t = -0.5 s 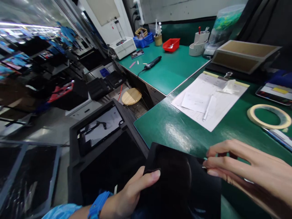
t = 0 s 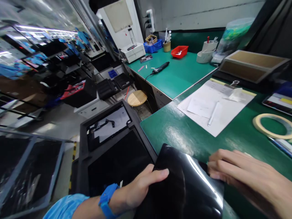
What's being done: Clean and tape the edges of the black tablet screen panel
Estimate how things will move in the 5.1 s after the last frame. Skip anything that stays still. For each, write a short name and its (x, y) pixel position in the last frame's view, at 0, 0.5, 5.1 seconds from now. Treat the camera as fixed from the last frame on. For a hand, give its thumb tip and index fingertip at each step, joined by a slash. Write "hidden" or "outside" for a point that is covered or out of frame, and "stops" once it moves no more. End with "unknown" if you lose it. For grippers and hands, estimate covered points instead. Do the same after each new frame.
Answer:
black tablet screen panel: (185, 186) (187, 195) hidden
left hand: (168, 168)/(166, 180) (168, 169)/(170, 175) (108, 169)/(103, 149)

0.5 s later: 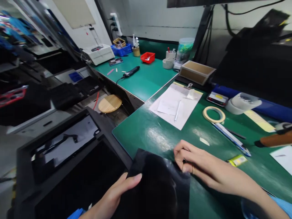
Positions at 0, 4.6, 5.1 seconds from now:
black tablet screen panel: (82, 186) (77, 187) outside
left hand: (141, 170)/(145, 174) (69, 194)/(60, 171) outside

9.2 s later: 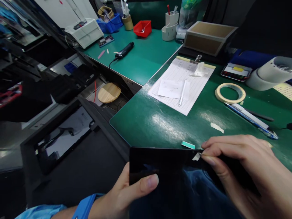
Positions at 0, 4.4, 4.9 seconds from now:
black tablet screen panel: (187, 186) (191, 164) (187, 168)
left hand: (155, 171)/(155, 161) (164, 178)/(159, 155) (165, 180)/(160, 168)

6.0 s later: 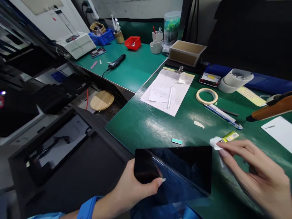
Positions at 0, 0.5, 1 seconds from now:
white cleaning wipe: (216, 144) (168, 144) (190, 135)
right hand: (221, 150)/(214, 146) (178, 146)/(172, 146) (194, 139)/(192, 140)

